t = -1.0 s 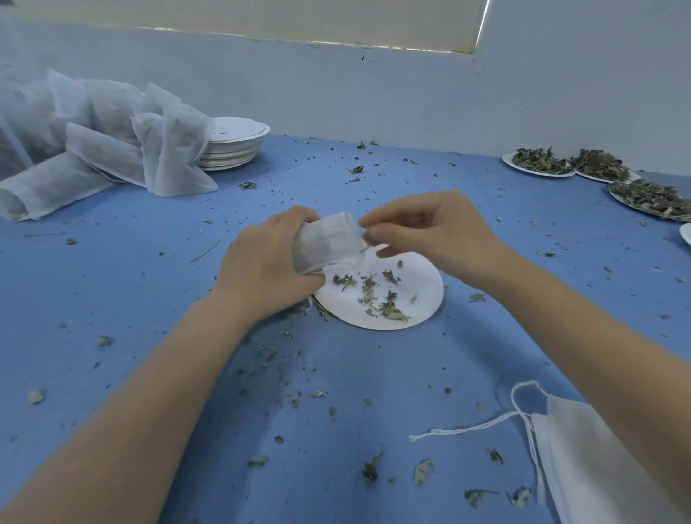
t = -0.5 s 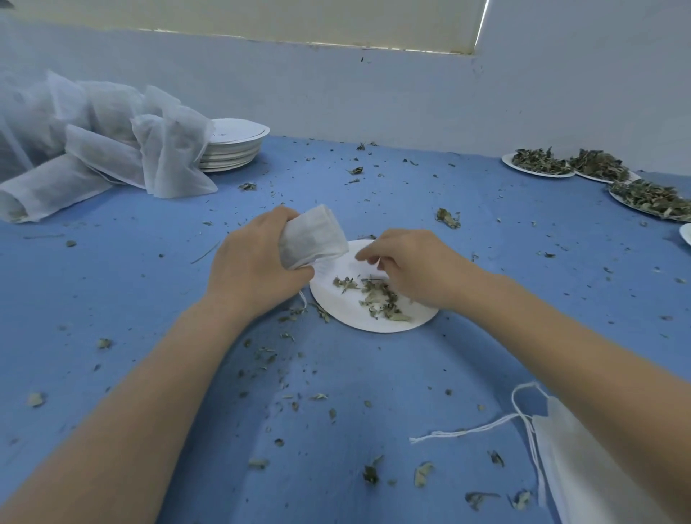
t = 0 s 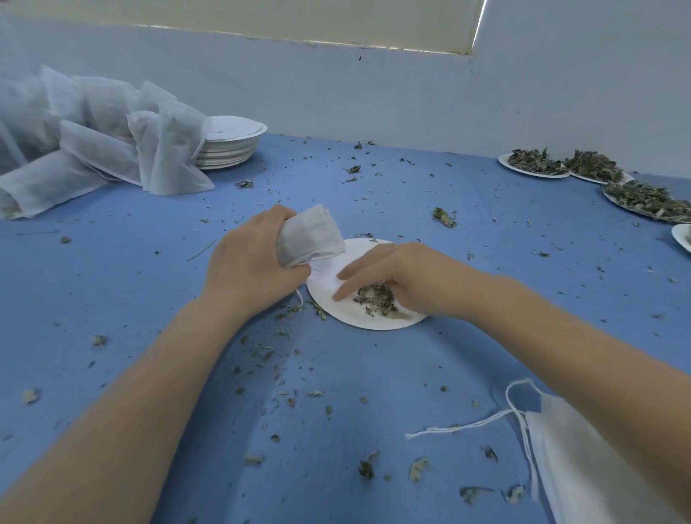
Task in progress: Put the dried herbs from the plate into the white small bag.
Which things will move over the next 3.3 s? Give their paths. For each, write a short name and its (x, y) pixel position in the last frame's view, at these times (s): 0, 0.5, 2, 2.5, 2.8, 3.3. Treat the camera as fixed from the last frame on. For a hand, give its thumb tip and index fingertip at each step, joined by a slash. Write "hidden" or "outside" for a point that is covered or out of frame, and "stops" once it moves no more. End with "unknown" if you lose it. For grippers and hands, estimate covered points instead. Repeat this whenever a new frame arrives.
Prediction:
small white mesh bag: (308, 238) (310, 242) (314, 234) (306, 221) (252, 190) (103, 127)
white paper plate: (370, 284) (370, 284) (370, 284) (373, 285) (343, 247) (247, 106)
left hand: (302, 263)/(294, 224) (306, 267)/(300, 226) (327, 260)/(314, 231) (317, 247)/(299, 215) (288, 213)/(243, 175) (126, 136)/(75, 123)
right hand: (401, 274)/(336, 289) (380, 288)/(350, 287) (331, 221)/(302, 218) (353, 337)/(402, 236) (317, 293)/(382, 193) (215, 136)/(282, 92)

